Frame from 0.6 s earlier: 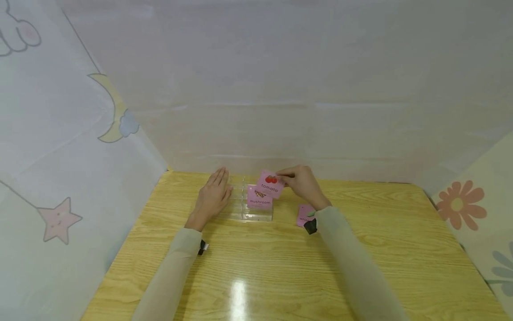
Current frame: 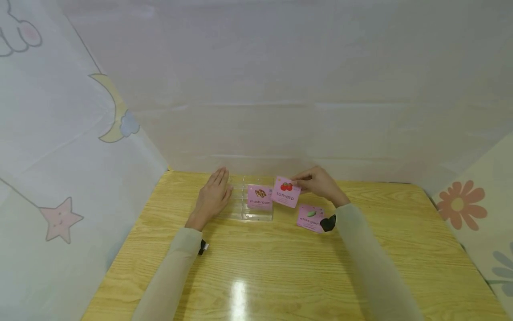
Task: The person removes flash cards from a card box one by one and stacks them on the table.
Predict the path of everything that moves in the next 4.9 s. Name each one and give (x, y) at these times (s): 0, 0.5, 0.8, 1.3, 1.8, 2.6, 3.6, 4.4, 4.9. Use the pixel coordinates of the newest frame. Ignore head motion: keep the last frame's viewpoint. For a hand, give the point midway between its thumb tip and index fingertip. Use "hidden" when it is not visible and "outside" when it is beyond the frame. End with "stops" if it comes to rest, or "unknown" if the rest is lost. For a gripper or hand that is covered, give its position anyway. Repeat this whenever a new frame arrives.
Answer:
pink tomato flash card: (286, 193) (299, 202) (305, 205) (309, 211) (311, 215) (310, 217) (312, 217) (317, 216) (317, 216)
right hand: (298, 182) (311, 192) (316, 196) (320, 202) (322, 206) (321, 207) (322, 203) (315, 193) (303, 183)

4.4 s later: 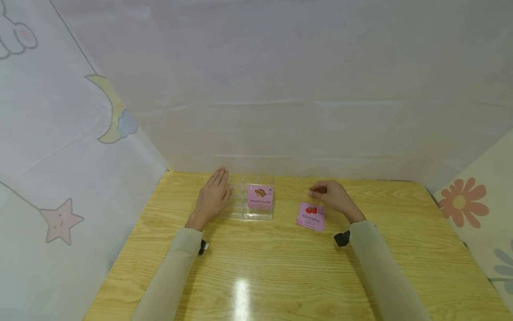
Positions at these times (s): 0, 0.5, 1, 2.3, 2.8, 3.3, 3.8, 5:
right hand: (315, 192) (302, 182) (288, 180) (270, 187) (268, 188) (265, 190) stops

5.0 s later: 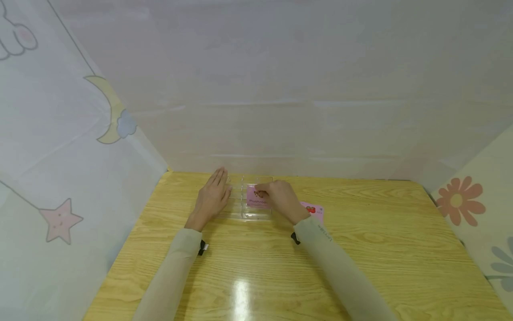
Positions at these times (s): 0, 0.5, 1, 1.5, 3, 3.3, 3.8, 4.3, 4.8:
pink mushroom flash card: (256, 196) (260, 194) (272, 188) (292, 202) (315, 216) stops
right hand: (261, 193) (268, 186) (282, 181) (302, 191) (320, 204) (318, 204) (319, 204) (320, 194) (312, 189)

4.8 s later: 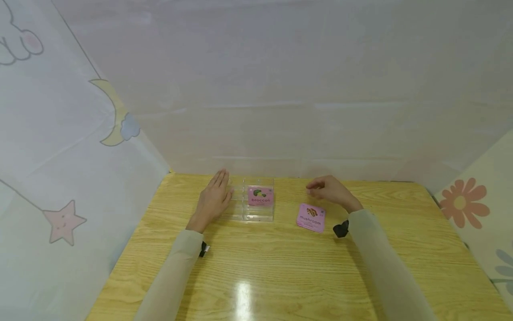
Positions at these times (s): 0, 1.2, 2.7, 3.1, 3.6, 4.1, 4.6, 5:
right hand: (313, 190) (278, 187) (263, 191) (263, 193) (262, 192) (264, 189) (264, 188) (268, 185)

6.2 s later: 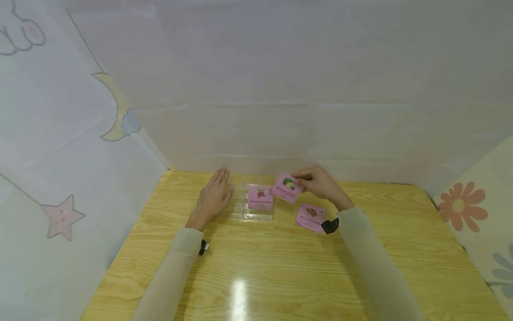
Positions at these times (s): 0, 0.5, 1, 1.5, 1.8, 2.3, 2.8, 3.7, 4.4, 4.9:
pink broccoli flash card: (288, 187) (300, 196) (306, 203) (311, 211) (314, 216) (315, 218) (313, 215) stops
right hand: (299, 180) (311, 187) (317, 193) (321, 201) (322, 206) (323, 209) (321, 207) (319, 207) (315, 202) (309, 196)

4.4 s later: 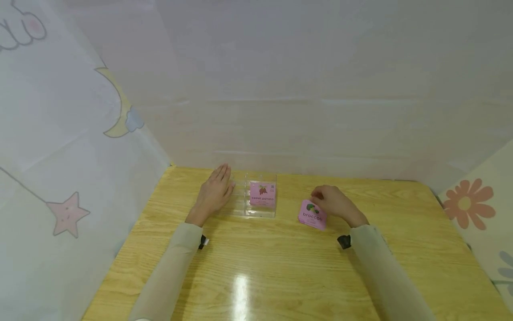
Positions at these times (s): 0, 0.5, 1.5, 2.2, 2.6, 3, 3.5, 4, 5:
right hand: (317, 199) (311, 193) (286, 186) (271, 185) (265, 186) (263, 186) (264, 186) (263, 189) (264, 194)

